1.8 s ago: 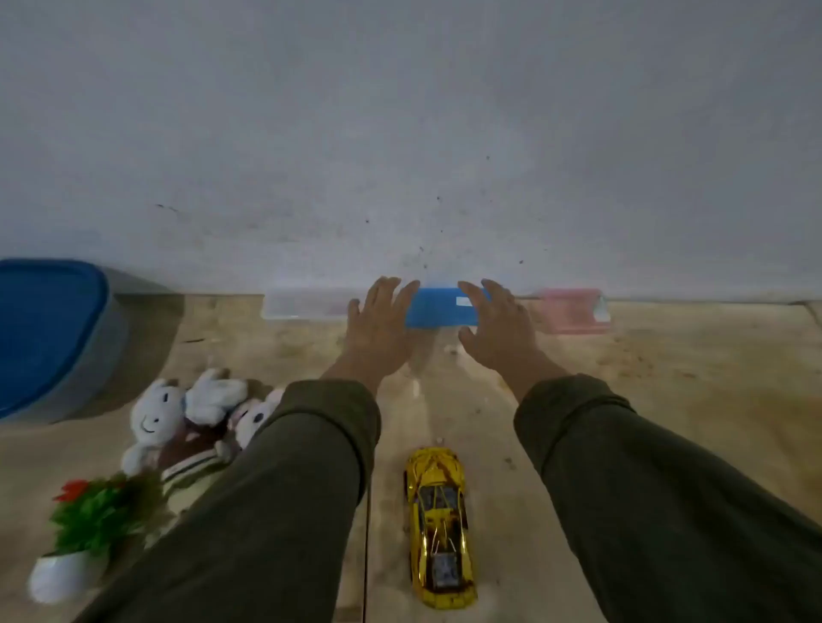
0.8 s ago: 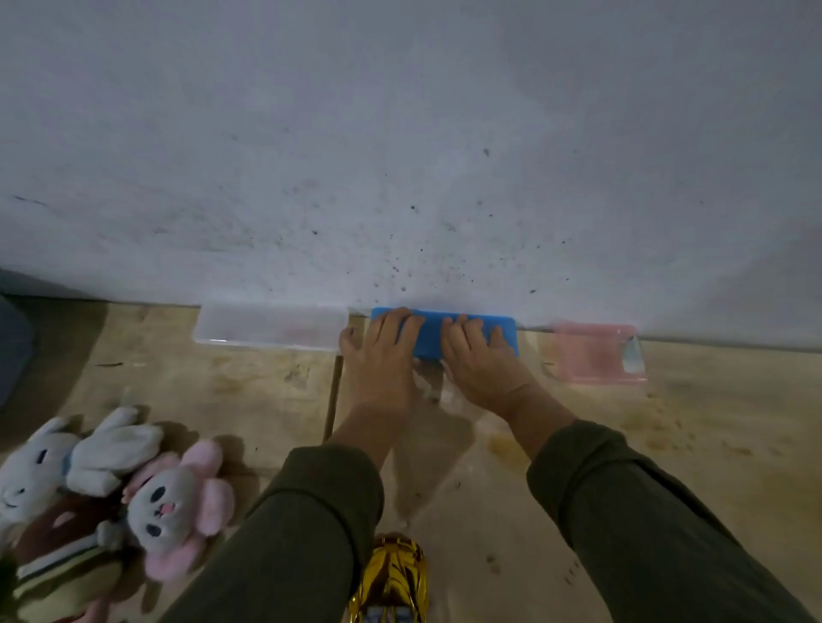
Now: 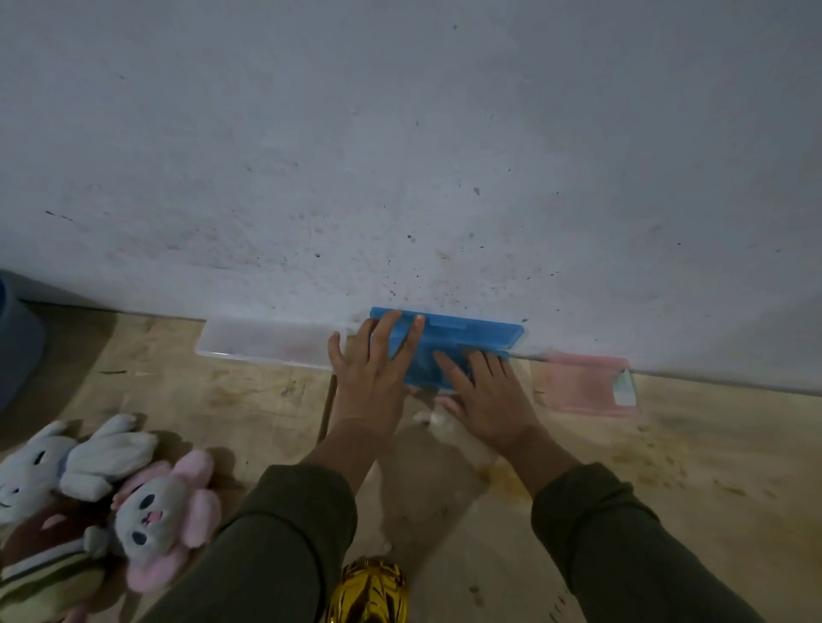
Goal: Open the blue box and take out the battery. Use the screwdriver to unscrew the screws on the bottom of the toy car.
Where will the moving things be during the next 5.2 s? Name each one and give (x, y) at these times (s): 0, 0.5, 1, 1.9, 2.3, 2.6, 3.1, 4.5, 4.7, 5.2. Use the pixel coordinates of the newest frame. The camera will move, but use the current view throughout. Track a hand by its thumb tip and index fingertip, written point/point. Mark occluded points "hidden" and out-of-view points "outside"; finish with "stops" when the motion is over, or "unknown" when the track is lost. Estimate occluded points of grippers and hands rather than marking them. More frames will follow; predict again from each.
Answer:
blue plastic box: (444, 349) (444, 350) (443, 350) (441, 362) stops
clear plastic box: (270, 342) (270, 342) (270, 342) (270, 342) (270, 342) (270, 342) (275, 344) (288, 334) (285, 338) (261, 340)
left hand: (403, 392)/(409, 318) (408, 391)/(412, 318) (400, 393)/(408, 317) (406, 389)/(409, 344) (402, 381)/(406, 350) (256, 363)/(253, 312) (240, 348)/(246, 308) (241, 371)/(229, 298) (245, 367)/(219, 295) (238, 381)/(187, 283)
right hand: (437, 385)/(445, 349) (445, 387)/(453, 368) (424, 402)/(443, 378) (449, 379)/(453, 356) (445, 379)/(458, 362) (315, 377)/(317, 335) (285, 366)/(295, 333) (254, 375)/(262, 347) (254, 379)/(257, 360) (257, 362)/(252, 308)

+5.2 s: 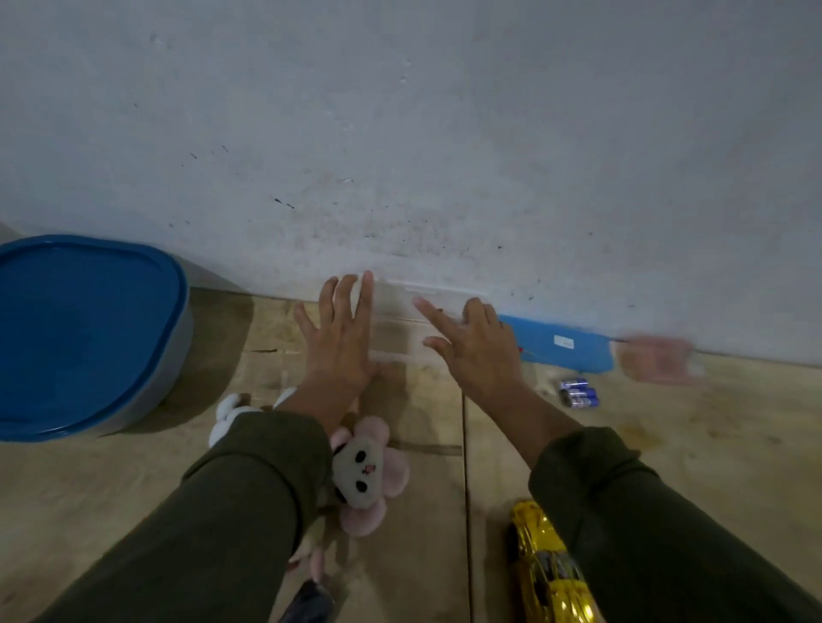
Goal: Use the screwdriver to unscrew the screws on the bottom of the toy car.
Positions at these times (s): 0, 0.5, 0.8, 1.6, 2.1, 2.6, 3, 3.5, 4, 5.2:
gold toy car: (552, 569) (552, 569) (536, 563) (541, 549) (572, 528) (571, 544) (546, 529) (544, 505) (557, 492) (567, 490)
red and clear screwdriver: hidden hidden hidden hidden outside outside outside (739, 515) (755, 512) outside
left hand: (393, 357)/(364, 268) (576, 515)/(539, 430) outside/(569, 522) (608, 602)/(559, 512) (641, 584)/(581, 480) (629, 577)/(603, 516) (616, 599)/(566, 503) (612, 588)/(561, 477) (629, 574)/(578, 470) (653, 560)/(583, 463)
right hand: (426, 339)/(425, 291) (641, 525)/(665, 470) (641, 598)/(660, 542) (611, 579)/(588, 520) (623, 531)/(608, 463) (630, 519)/(611, 472) (622, 549)/(614, 492) (700, 413)/(677, 414) (684, 403)/(695, 366) (685, 411)/(672, 384)

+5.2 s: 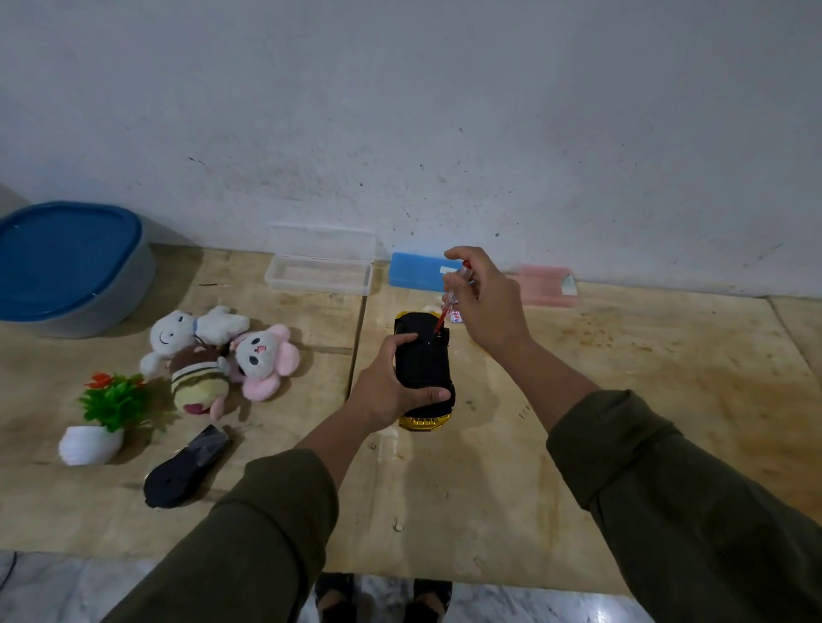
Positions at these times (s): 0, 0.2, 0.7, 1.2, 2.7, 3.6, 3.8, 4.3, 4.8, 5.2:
gold toy car: (423, 370) (419, 367) (410, 367) (415, 363) (427, 362) (430, 356) (433, 355) (429, 357) (428, 360) (427, 363)
red and clear screwdriver: (450, 299) (438, 304) (425, 298) (428, 291) (448, 288) (448, 283) (445, 286) (454, 287) stops
right hand: (453, 272)/(449, 255) (436, 276)/(430, 262) (417, 277)/(414, 269) (425, 270)/(422, 260) (435, 280)/(431, 260) (439, 261)/(435, 248) (427, 272)/(428, 248) (452, 261)/(445, 250) (448, 267)/(442, 247) (442, 278)/(437, 255)

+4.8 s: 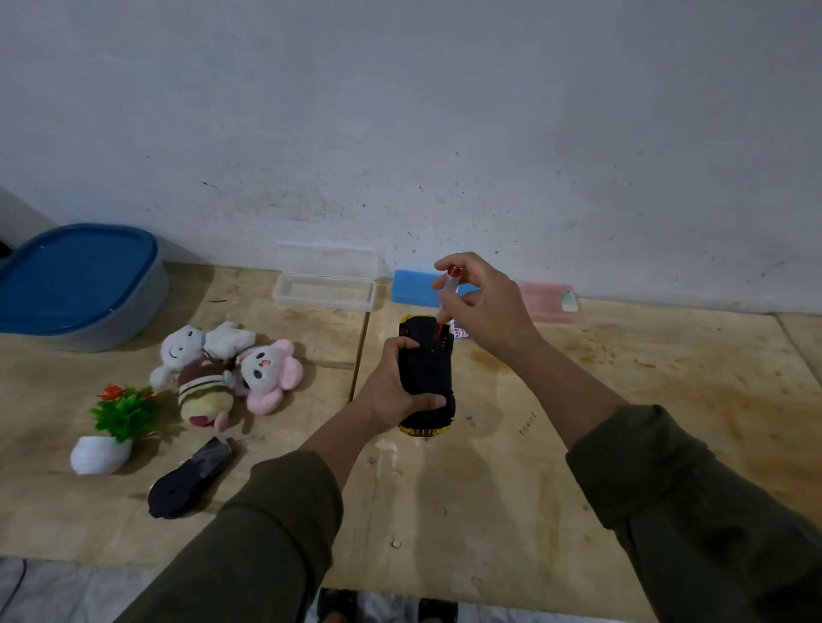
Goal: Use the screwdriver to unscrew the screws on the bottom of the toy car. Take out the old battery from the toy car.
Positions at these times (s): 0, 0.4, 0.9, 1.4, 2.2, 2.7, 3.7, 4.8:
gold toy car: (425, 375) (424, 378) (423, 376) (411, 391) (405, 411) (420, 420) (467, 412) (368, 343)
red and clear screwdriver: (446, 304) (446, 309) (457, 298) hidden hidden hidden (493, 457) (493, 457)
black battery cover: hidden hidden hidden hidden (407, 410) (447, 414) (538, 459) (538, 459)
blue AA battery: hidden hidden hidden hidden hidden (439, 396) (439, 396) (401, 341)
left hand: (444, 402)/(417, 349) (443, 406)/(418, 353) (441, 402)/(418, 348) (429, 417)/(407, 364) (421, 446)/(406, 360) (432, 466)/(418, 364) (490, 443)/(452, 363) (377, 379)/(362, 297)
right hand: (442, 284)/(437, 265) (436, 295)/(431, 273) (458, 275)/(457, 237) (479, 409)/(497, 381) (410, 396)/(413, 389) (437, 394)/(444, 371) (484, 404)/(473, 385) (387, 338)/(379, 330)

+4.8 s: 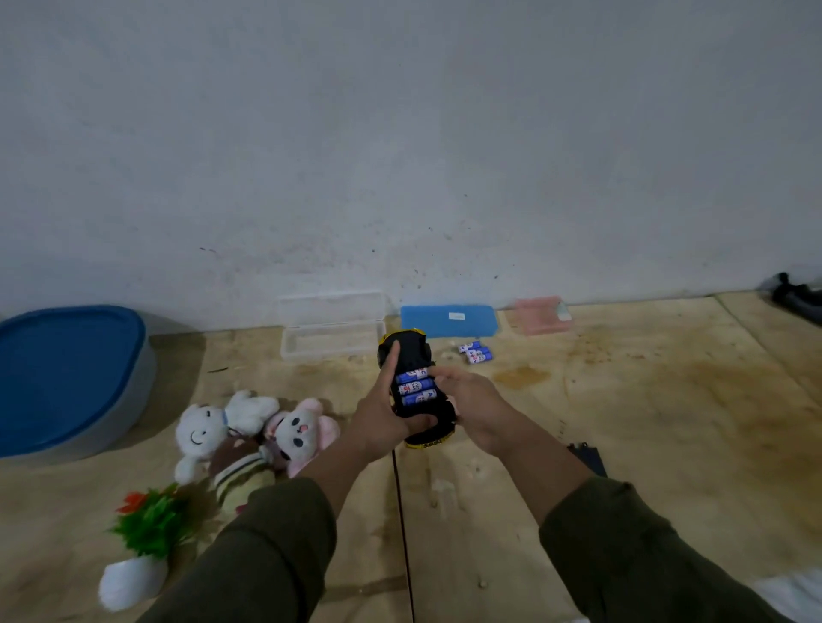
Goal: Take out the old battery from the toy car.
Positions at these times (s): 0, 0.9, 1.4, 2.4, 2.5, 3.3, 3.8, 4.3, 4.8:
gold toy car: (416, 387) (459, 380) (463, 384) (446, 357) (439, 357) (437, 350) (450, 352) (458, 364) (473, 366)
blue AA battery: (414, 375) (462, 353) (463, 353) (467, 352) (472, 360) (487, 385) (474, 354) (462, 359) (469, 338)
blue AA battery: (416, 387) (416, 387) (461, 382) (485, 351) hidden hidden hidden hidden hidden
blue AA battery: (419, 397) (419, 397) (419, 397) (419, 397) (419, 397) (427, 364) (445, 362) (443, 365) (466, 333)
left hand: (434, 421)/(399, 342) (479, 411)/(430, 321) (482, 422)/(439, 329) (475, 394)/(408, 308) (469, 397)/(402, 311) (463, 389)/(399, 306) (471, 388)/(410, 305) (478, 404)/(425, 317) (496, 405)/(429, 319)
right hand: (438, 379)/(422, 371) (481, 327)/(485, 326) (481, 383)/(447, 373) (461, 347)/(460, 340) (462, 357)/(458, 346) (464, 362)/(457, 361) (456, 360)/(448, 337) (442, 356)/(450, 354) (458, 331)/(454, 288)

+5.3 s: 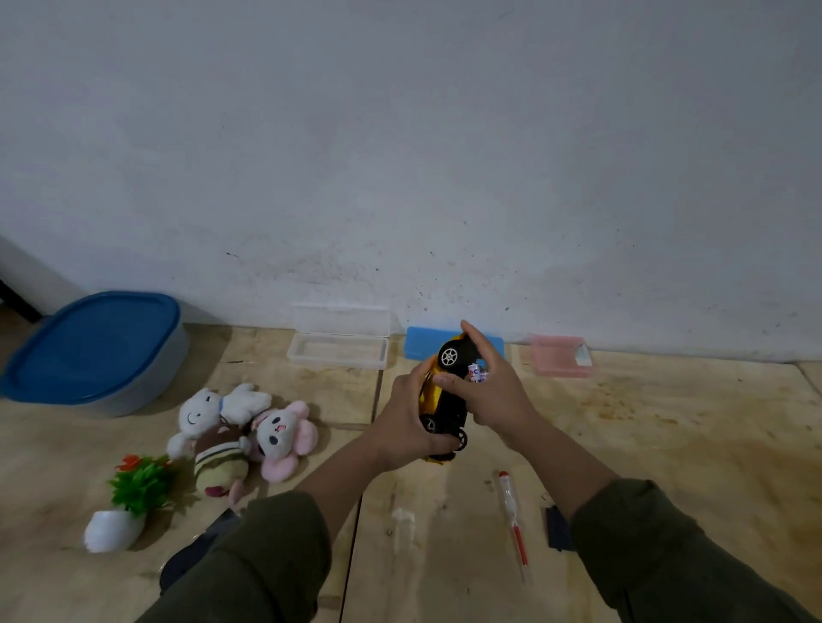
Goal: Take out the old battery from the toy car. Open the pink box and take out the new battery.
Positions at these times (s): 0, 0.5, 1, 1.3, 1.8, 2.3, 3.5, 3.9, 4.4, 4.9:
pink plastic box: (560, 356) (560, 356) (560, 356) (560, 356) (560, 356) (559, 354) (556, 349) (568, 348) (564, 346) (567, 335)
gold toy car: (446, 396) (424, 456) (418, 496) (405, 478) stops
blue AA battery: (479, 370) (466, 426) (459, 475) (519, 444) hidden hidden hidden hidden hidden hidden
blue AA battery: (474, 372) hidden hidden hidden hidden (602, 352) (602, 352) (602, 352) (599, 369) hidden
left hand: (465, 442)/(452, 362) (455, 482)/(386, 404) (445, 518)/(378, 457) (466, 483)/(400, 421) (558, 375)/(547, 342) (549, 365)/(538, 335) (557, 379)/(541, 333) (549, 377)/(550, 312) (553, 369)/(546, 307) (557, 359)/(546, 309)
right hand: (432, 373)/(458, 318) (428, 433)/(431, 386) (424, 489)/(425, 449) (488, 450)/(493, 411) (574, 358)/(567, 347) (568, 376)/(560, 365) (574, 346)/(565, 331) (612, 349)/(611, 333) (609, 385)/(603, 358) (547, 370)/(545, 360)

